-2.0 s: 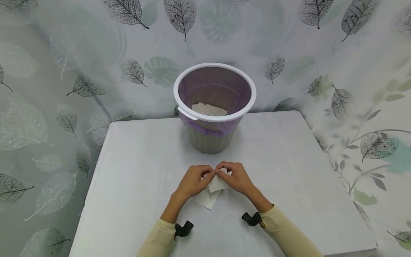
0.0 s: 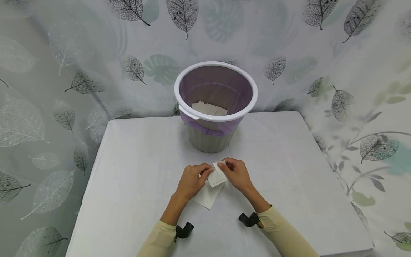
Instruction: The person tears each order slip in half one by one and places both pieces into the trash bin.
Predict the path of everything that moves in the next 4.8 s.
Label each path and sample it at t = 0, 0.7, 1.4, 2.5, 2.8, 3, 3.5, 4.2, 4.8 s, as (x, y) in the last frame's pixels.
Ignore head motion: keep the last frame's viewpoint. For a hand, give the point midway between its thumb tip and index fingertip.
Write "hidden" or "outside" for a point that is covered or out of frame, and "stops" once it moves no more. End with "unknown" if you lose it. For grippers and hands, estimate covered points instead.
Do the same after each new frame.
white paper order slip: (217, 175) (217, 175) (218, 174) (219, 173) (219, 173) (219, 173) (219, 173) (229, 159) (241, 129)
torn half of a white slip: hidden hidden hidden hidden hidden hidden hidden (212, 163) (209, 134)
left hand: (215, 171) (216, 170) (216, 171) (216, 172) (216, 172) (216, 172) (216, 172) (211, 156) (207, 125)
right hand: (220, 165) (220, 165) (220, 165) (222, 165) (222, 165) (222, 165) (222, 165) (228, 154) (241, 120)

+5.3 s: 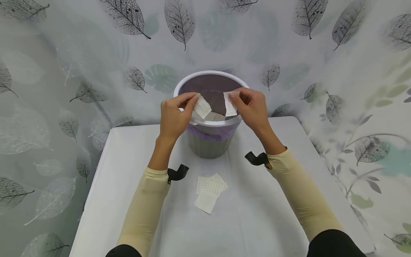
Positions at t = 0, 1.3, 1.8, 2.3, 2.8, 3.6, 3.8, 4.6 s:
left hand: (200, 97) (199, 98) (193, 110) (192, 135) (199, 151) (208, 171) (209, 174) (211, 179)
right hand: (232, 96) (228, 96) (230, 110) (221, 138) (217, 153) (218, 169) (220, 175) (221, 185)

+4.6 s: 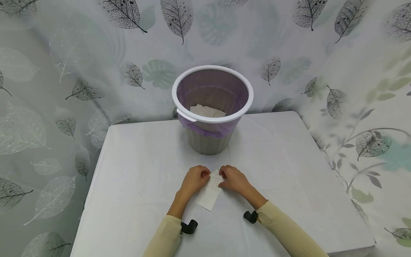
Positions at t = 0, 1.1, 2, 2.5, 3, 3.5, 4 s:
white paper order slip: (213, 183) (213, 184) (216, 180) (216, 178) stops
left hand: (211, 176) (213, 177) (214, 173) (216, 172) stops
right hand: (221, 182) (222, 181) (217, 172) (217, 171) stops

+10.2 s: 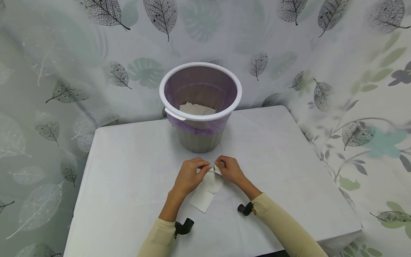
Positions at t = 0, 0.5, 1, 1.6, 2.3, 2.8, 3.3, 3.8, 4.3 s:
white paper order slip: (216, 171) (221, 171) (225, 156) (229, 128) (221, 99) (216, 98) (215, 99) hidden hidden
torn half of a white slip: hidden (211, 174) (207, 158) (201, 136) (190, 104) (187, 99) (187, 102) hidden hidden
left hand: (213, 167) (212, 165) (206, 149) (200, 126) (187, 93) (184, 89) (186, 91) (186, 94) (184, 102)
right hand: (218, 164) (220, 161) (224, 145) (229, 115) (223, 86) (217, 84) (216, 87) (218, 90) (221, 99)

